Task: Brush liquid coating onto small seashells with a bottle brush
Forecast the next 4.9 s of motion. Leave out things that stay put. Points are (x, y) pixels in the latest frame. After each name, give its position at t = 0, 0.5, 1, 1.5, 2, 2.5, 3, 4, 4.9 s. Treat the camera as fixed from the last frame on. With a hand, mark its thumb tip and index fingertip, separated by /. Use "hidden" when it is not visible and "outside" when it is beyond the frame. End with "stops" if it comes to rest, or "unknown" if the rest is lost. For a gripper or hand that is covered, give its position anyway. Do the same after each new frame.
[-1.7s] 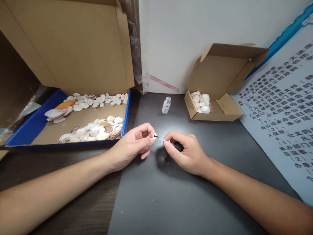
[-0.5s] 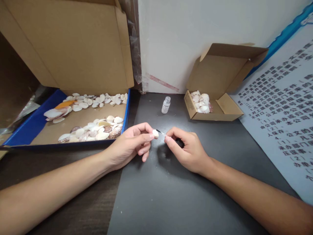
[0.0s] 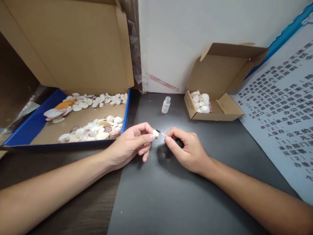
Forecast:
small brush with black cap handle: (173, 139) (172, 142) (172, 142) (172, 141) (172, 139) (171, 144) (171, 146) (172, 141) (170, 144)
left hand: (161, 136)/(154, 137) (160, 137)/(152, 138) (161, 137)/(151, 138) (161, 138)/(153, 138) (159, 138)/(151, 137) (158, 140)/(151, 138) (160, 139)/(152, 139) (156, 140)/(152, 139) (156, 138)/(153, 138)
right hand: (166, 140)/(167, 146) (165, 142)/(166, 148) (165, 142)/(167, 148) (165, 143)/(166, 148) (166, 141)/(167, 147) (164, 144)/(165, 149) (164, 146)/(166, 151) (165, 142)/(167, 148) (165, 143)/(165, 150)

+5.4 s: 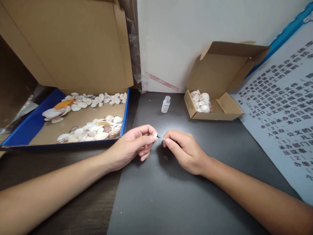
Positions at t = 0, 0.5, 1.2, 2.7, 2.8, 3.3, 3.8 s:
small brush with black cap handle: (172, 142) (172, 141) (170, 146) (171, 145) (171, 144) (171, 146) (171, 149)
right hand: (166, 140)/(167, 150) (165, 140)/(167, 149) (164, 144)/(163, 155) (163, 144)/(164, 156) (163, 144)/(165, 156) (163, 146)/(166, 157) (163, 147)/(165, 159)

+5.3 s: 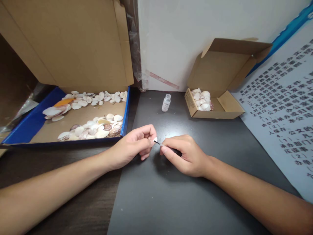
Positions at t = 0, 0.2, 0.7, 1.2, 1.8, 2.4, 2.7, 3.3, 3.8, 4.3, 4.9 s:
right hand: (163, 149)/(169, 161) (164, 144)/(166, 155) (163, 146)/(166, 157) (163, 148)/(168, 159) (163, 148)/(169, 158) (163, 151)/(171, 160) (163, 149)/(171, 159) (164, 147)/(172, 158) (164, 145)/(174, 155) (163, 149)/(173, 158) (164, 144)/(175, 154)

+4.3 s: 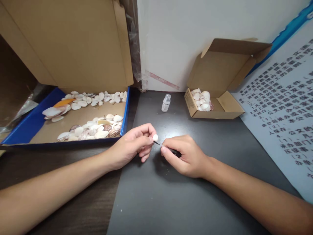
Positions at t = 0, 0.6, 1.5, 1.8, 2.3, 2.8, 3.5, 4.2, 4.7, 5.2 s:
small brush with black cap handle: (170, 149) (170, 145) (172, 147) (172, 146) (172, 141) (171, 147) (171, 144) (171, 142) (170, 144) (170, 150)
right hand: (163, 149)/(173, 159) (164, 145)/(175, 155) (163, 146)/(172, 158) (163, 145)/(173, 157) (165, 140)/(168, 153) (162, 146)/(174, 156) (163, 142)/(171, 154) (164, 142)/(173, 153) (164, 144)/(175, 152) (162, 151)/(170, 159)

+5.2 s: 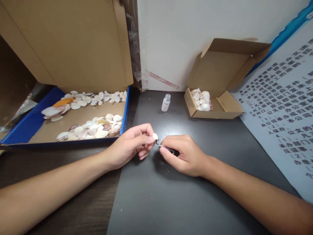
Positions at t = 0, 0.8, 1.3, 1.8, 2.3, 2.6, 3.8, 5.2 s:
small brush with black cap handle: (169, 149) (171, 143) (169, 149) (171, 146) (170, 146) (171, 147) (171, 146) (171, 143)
right hand: (162, 150)/(169, 159) (164, 142)/(173, 153) (161, 149)/(174, 157) (163, 146)/(174, 158) (163, 145)/(173, 156) (163, 146)/(173, 158) (164, 146)/(172, 158) (163, 143)/(174, 156)

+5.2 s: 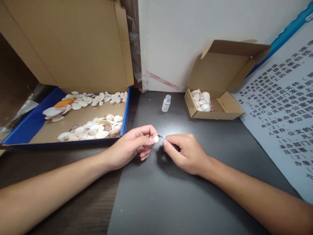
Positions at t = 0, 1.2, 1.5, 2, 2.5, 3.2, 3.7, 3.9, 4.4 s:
small brush with black cap handle: (171, 144) (170, 148) (170, 148) (170, 149) (170, 150) (172, 139) (173, 140) (172, 144) (171, 146)
left hand: (158, 141)/(154, 143) (158, 138)/(154, 139) (157, 138)/(153, 139) (157, 138)/(154, 139) (159, 139)/(154, 139) (159, 137)/(154, 136) (159, 138)/(153, 138) stops
right hand: (164, 144)/(174, 156) (163, 146)/(174, 157) (162, 147)/(175, 157) (162, 148)/(174, 159) (163, 151)/(171, 162) (166, 139)/(166, 148) (165, 139)/(169, 151) (163, 144)/(168, 156) (162, 146)/(171, 157)

